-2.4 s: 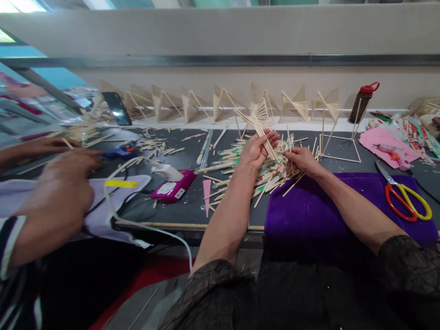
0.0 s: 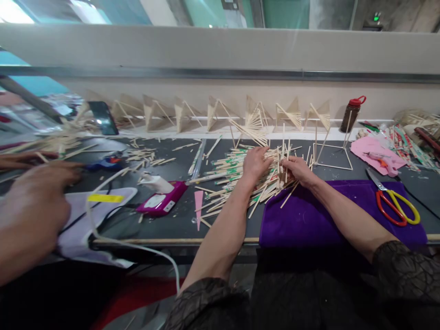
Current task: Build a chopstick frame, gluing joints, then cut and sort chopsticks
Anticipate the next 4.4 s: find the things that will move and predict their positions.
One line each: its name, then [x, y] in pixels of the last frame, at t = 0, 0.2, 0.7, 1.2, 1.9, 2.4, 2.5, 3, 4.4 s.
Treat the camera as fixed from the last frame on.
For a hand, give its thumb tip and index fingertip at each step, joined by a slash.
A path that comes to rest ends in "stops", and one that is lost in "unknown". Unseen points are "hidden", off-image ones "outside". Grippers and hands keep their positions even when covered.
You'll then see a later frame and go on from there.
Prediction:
bare wooden chopstick: [287, 160] [294, 157] [296, 158] [293, 154] [281, 160] [282, 158] [283, 159] [282, 161] [293, 146]
bare wooden chopstick: [279, 163] [289, 159] [290, 159] [288, 155] [275, 161] [276, 159] [276, 159] [276, 161] [289, 146]
left hand: [270, 158]/[270, 150] [276, 161]/[278, 160] [289, 189]/[294, 186] [263, 159]/[271, 156] [241, 216]/[239, 220] [238, 170]/[239, 170] [242, 164]/[243, 162] [248, 188]/[246, 191] [294, 166]/[290, 169]
right hand: [281, 162]/[284, 167] [288, 154]/[288, 158] [289, 155]/[289, 158] [285, 156]/[287, 162] [276, 170]/[280, 175] [277, 169]/[281, 174] [277, 169]/[281, 174] [277, 169]/[281, 174] [284, 157]/[289, 163]

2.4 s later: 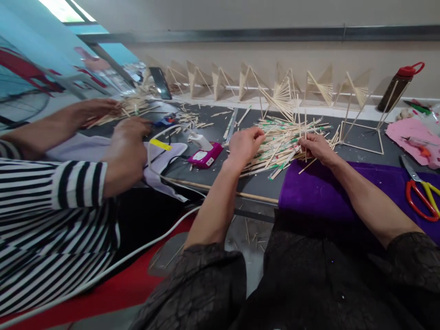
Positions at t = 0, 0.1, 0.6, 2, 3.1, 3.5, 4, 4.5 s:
bare wooden chopstick: [306, 131] [306, 131] [306, 134] [319, 119] [361, 133] [330, 150] [324, 155] [319, 148]
bare wooden chopstick: [300, 131] [300, 131] [299, 134] [315, 119] [357, 132] [328, 152] [322, 158] [320, 155]
left hand: [263, 138]/[263, 138] [266, 133]/[268, 131] [270, 157]/[268, 159] [317, 140]/[312, 144] [324, 145]/[321, 147] [331, 142]/[332, 142] [324, 134]/[322, 138] [320, 131]/[317, 134]
right hand: [299, 142]/[303, 147] [300, 141]/[303, 147] [299, 142]/[302, 147] [308, 129]/[312, 138] [350, 142]/[350, 148] [323, 160]/[329, 166] [320, 158]/[324, 168] [319, 162]/[324, 168]

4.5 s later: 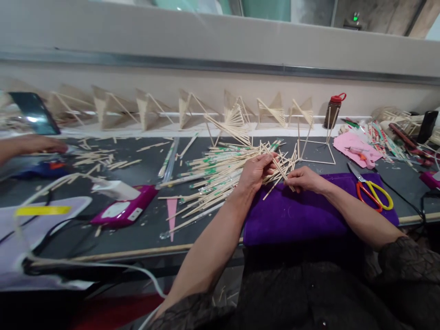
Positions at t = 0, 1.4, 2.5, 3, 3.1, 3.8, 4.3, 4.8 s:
bare wooden chopstick: [280, 171] [271, 114] hidden hidden hidden hidden hidden hidden
bare wooden chopstick: [283, 177] [272, 172] [262, 190] [270, 189] [271, 188] [269, 188] stops
left hand: [278, 154]/[276, 157] [266, 121]/[269, 121] [267, 130]/[267, 133] [269, 131]/[271, 134] [270, 133]/[273, 136] [269, 132]/[270, 135] stops
right hand: [283, 184]/[290, 188] [283, 189]/[284, 195] [278, 201]/[279, 205] [281, 196]/[281, 204] stops

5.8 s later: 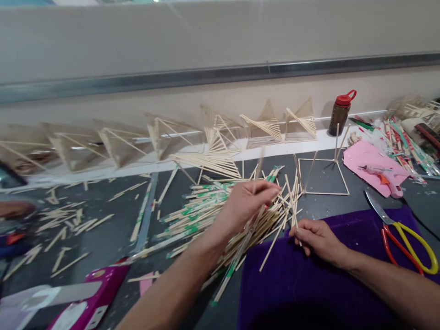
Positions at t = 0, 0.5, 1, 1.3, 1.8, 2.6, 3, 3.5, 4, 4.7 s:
bare wooden chopstick: [258, 171] [260, 147] [275, 151] [274, 150] [277, 157] [277, 153] stops
left hand: [279, 192]/[279, 193] [258, 153]/[261, 151] [264, 144]/[265, 146] [263, 147]/[265, 150] [266, 153]/[268, 154] [276, 155]/[271, 151] stops
right hand: [294, 230]/[291, 240] [290, 250]/[285, 252] [289, 254]/[283, 254] [288, 255]/[282, 256] [288, 255]/[283, 257] [290, 255]/[286, 259] stops

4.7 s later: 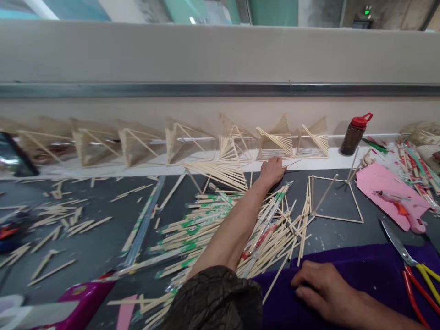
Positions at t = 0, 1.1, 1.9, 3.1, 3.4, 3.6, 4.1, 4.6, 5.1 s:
bare wooden chopstick: hidden [273, 143] [360, 300] [339, 297] [348, 320] stops
bare wooden chopstick: [288, 166] [261, 122] [375, 245] [351, 234] [349, 233] [354, 224] [352, 224] [337, 258] [342, 250]
bare wooden chopstick: hidden hidden hidden hidden hidden [311, 221] [297, 207] [325, 245] [331, 249]
left hand: [286, 167]/[281, 162] [272, 143]/[273, 141] [330, 278]/[330, 270] [316, 288]/[326, 261] [321, 263]/[318, 255] [312, 226]/[302, 230] [299, 213]/[296, 217] [331, 260]/[327, 260] [334, 269]/[332, 267]
right hand: [298, 293]/[293, 296] [299, 286]/[293, 288] [378, 246]/[348, 244] [368, 214]/[351, 226] [363, 213]/[349, 224] [370, 209]/[354, 217] [368, 207]/[352, 219] [333, 238]/[331, 236] [336, 240]/[338, 242]

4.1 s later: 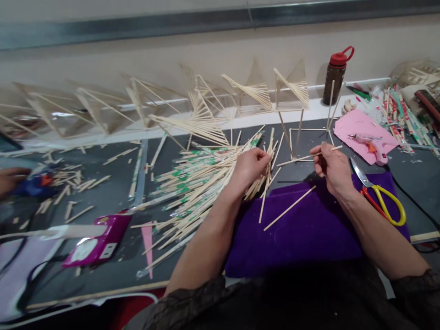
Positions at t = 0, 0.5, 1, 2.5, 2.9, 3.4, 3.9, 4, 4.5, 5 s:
bare wooden chopstick: [309, 157] [296, 185] [299, 177] [298, 174] [299, 176] [297, 178] [291, 187] [290, 189] [286, 192] [285, 193]
bare wooden chopstick: [269, 154] [290, 179] [295, 181] [295, 179] [296, 181] [295, 183] [242, 135] [245, 118] [258, 116] [259, 116]
left hand: [271, 158]/[270, 162] [293, 187]/[293, 190] [296, 194]/[297, 195] [303, 191]/[298, 197] [303, 193]/[301, 198] [301, 189]/[301, 190] [243, 143]/[246, 144] [239, 123]/[241, 125] [250, 117]/[252, 119] [251, 117]/[250, 119]
right hand: [321, 139]/[312, 154] [291, 168]/[294, 171] [292, 168]/[297, 172] [295, 167]/[293, 171] [292, 168]/[294, 173] [289, 170]/[294, 176] [287, 178]/[292, 187] [285, 181]/[290, 190] [282, 185]/[286, 194] [281, 186]/[286, 196]

